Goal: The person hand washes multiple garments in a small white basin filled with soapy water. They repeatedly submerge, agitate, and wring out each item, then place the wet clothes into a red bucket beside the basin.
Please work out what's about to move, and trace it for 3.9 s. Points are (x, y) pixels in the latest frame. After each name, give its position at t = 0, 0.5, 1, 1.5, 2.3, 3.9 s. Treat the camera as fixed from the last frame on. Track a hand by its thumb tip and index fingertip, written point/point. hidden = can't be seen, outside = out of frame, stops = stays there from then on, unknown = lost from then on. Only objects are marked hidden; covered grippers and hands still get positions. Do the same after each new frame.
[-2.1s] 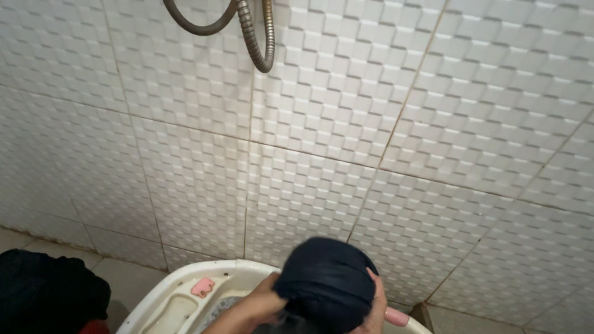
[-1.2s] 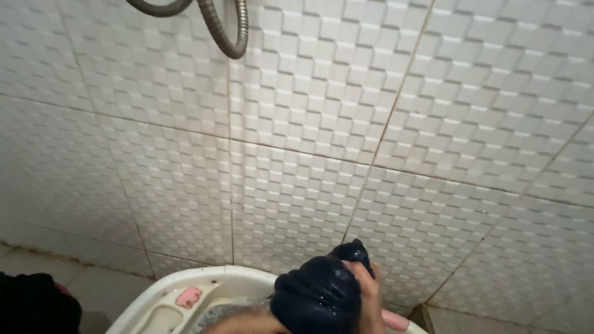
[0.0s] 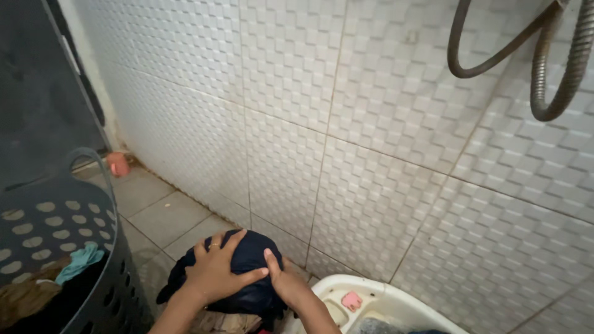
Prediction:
navy blue garment: (237, 274) (332, 297) stops
left hand: (259, 278)/(239, 237) (320, 260)/(302, 212) outside outside outside outside
right hand: (266, 250)/(274, 256) (381, 259)/(397, 262) outside outside outside outside

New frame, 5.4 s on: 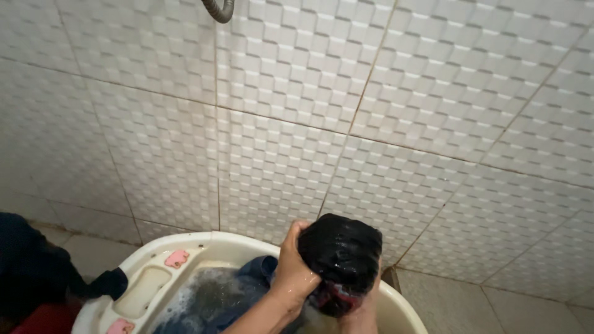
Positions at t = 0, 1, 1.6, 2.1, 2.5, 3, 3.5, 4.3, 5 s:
black garment with red print: (341, 260) (334, 248) (234, 200) (7, 255) (12, 245) (2, 235) outside outside outside
left hand: (337, 254)/(318, 230) (322, 218)/(326, 222) (168, 169)/(175, 173) outside outside outside outside outside outside
right hand: (373, 244)/(349, 234) (375, 237)/(365, 231) (254, 186)/(271, 176) outside outside/(32, 195) outside/(8, 193) outside outside outside

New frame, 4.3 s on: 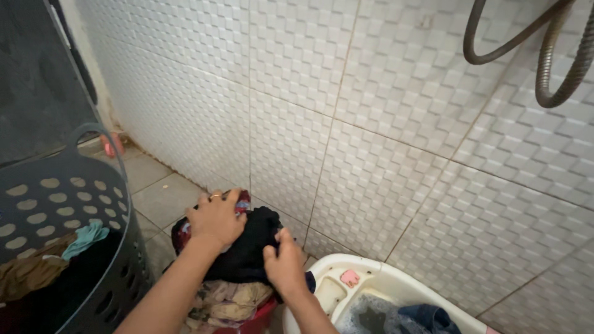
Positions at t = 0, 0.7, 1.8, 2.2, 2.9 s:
denim blue garment: (422, 319) (422, 319) (422, 319) (422, 319) outside
left hand: (245, 215)/(235, 187) (236, 205)/(211, 182) (190, 190)/(178, 202) (241, 180)/(225, 184) (429, 331)/(422, 289)
right hand: (269, 243)/(278, 236) (258, 248)/(275, 212) (284, 246)/(297, 222) (309, 242)/(327, 217) outside

